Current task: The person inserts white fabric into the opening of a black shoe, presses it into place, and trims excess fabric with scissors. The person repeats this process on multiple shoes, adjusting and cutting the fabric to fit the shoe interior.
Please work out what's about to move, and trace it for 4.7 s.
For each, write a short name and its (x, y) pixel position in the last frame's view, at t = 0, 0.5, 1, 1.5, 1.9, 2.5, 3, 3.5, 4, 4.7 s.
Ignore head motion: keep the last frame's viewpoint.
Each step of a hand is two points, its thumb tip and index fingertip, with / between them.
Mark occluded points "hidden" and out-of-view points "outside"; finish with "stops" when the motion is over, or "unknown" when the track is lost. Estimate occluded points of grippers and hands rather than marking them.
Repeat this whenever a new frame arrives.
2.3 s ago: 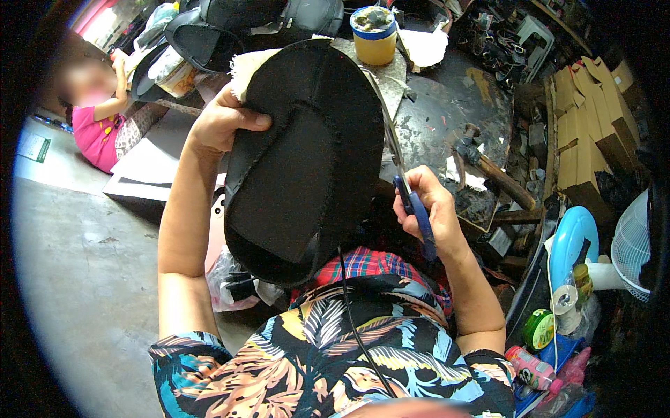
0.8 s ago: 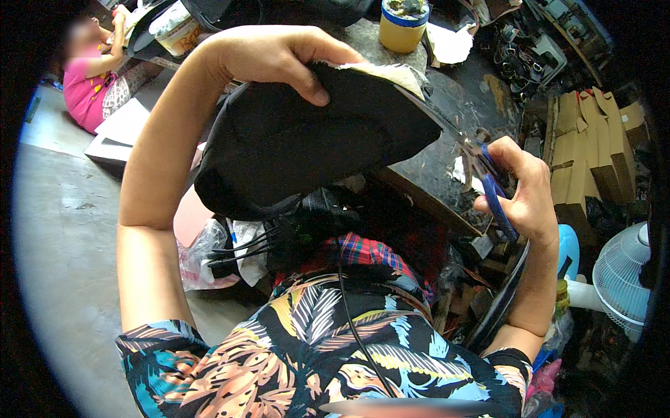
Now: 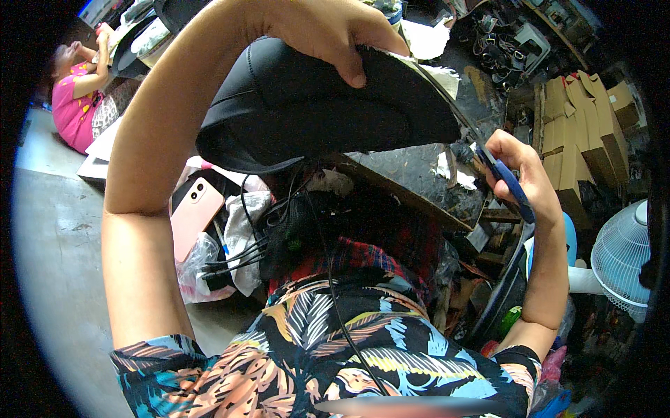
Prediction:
black shoe upper with white lining: (325, 110) (332, 102) (335, 113) (338, 123) (335, 113) (306, 65) outside outside hidden hidden
blue-handled scissors: (490, 159) (487, 146) (468, 144) (466, 139) (480, 110) (460, 93) stops
black shoe upper with white fabric flap: (427, 27) (427, 27) (427, 27) (427, 27) (427, 27) (427, 27) (427, 27) (427, 27) (427, 27) outside
left hand: (349, 90)/(383, 87) (361, 84)/(409, 58) (360, 91)/(408, 36) (360, 99)/(410, 33) (353, 51)/(370, 37) (238, 19)/(255, 12) (323, 69)/(312, 46) (325, 71)/(318, 60) stops
right hand: (494, 194)/(489, 165) (480, 172)/(486, 155) (472, 173)/(468, 150) (464, 167)/(469, 145) (480, 120)/(490, 121) (364, 156)/(374, 91) outside outside outside (468, 9)/(468, 7)

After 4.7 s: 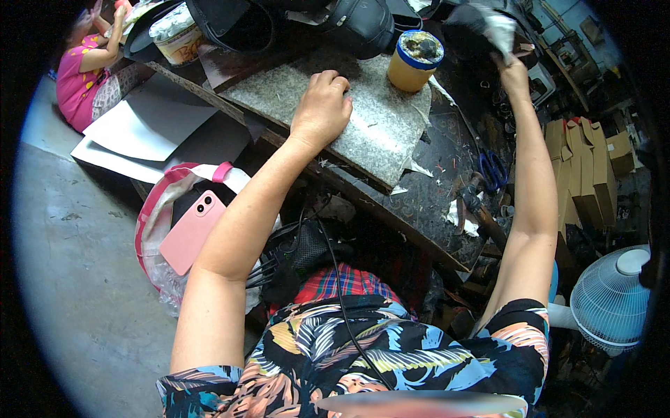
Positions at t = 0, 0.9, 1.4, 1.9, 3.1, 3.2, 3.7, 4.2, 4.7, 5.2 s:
black shoe upper with white fabric flap: (479, 31) (398, 161) (403, 113) (358, 139) (354, 140) (353, 140) (353, 141) (356, 141) (358, 140) (368, 144)
black shoe upper with white lining: hidden hidden hidden hidden (440, 10) (440, 10) (444, 1) (425, 18) (411, 22) hidden
left hand: (348, 98)/(345, 87) (330, 118)/(344, 101) (351, 79)/(354, 40) (338, 149)/(339, 136) (378, 145)/(368, 107) (379, 146)/(370, 108) (379, 146)/(370, 108) (376, 144)/(365, 110) (375, 140)/(362, 110) (372, 143)/(376, 103)
right hand: (492, 54)/(492, 51) (445, 94)/(435, 75) (514, 40)/(497, 15) (399, 167)/(397, 157) (462, 15)/(475, 32) (463, 14)/(471, 29) (452, 3)/outside (438, 23)/(443, 9) (424, 6)/(416, 10) (400, 128)/(402, 96)

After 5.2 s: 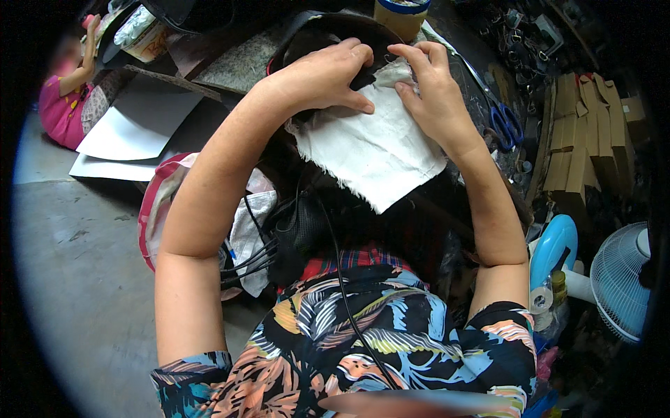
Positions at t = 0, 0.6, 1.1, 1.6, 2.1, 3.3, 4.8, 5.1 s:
black shoe upper with white fabric flap: (358, 107) (367, 99) (366, 97) (367, 103) (366, 103) (364, 106) (371, 105) (375, 109)
left hand: (367, 103)/(366, 59) (368, 84)/(373, 65) (385, 86)/(374, 36) (388, 90)/(380, 44) (390, 91)/(379, 48) (389, 63)/(376, 53) (386, 95)/(394, 78) (387, 104)/(397, 88)
right hand: (396, 84)/(394, 47) (395, 86)/(417, 62) (402, 91)/(416, 87) (401, 79)/(413, 86) (408, 76)/(418, 84) (393, 119)/(397, 99) (425, 83)/(420, 64) (427, 99)/(414, 70)

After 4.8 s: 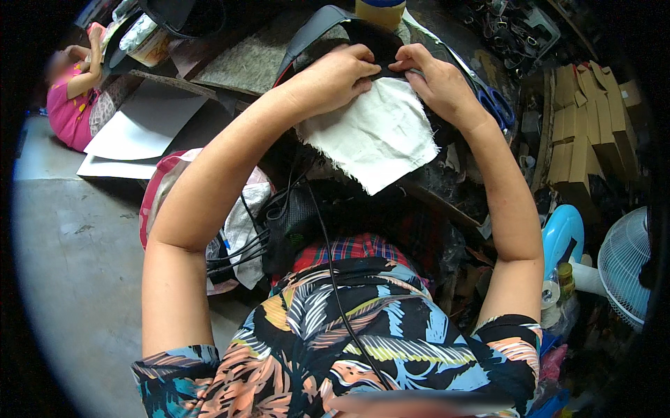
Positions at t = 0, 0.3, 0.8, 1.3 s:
black shoe upper with white fabric flap: (358, 96) (360, 99) (355, 92) (347, 82)
wooden-handled hammer: (505, 174) (505, 174) (505, 174) (514, 69)
left hand: (371, 86)/(379, 69) (372, 93)/(382, 78) (316, 78)/(285, 36) (295, 48)/(297, 3)
right hand: (409, 71)/(403, 54) (410, 85)/(396, 59) (480, 133)/(480, 110) (516, 92)/(500, 67)

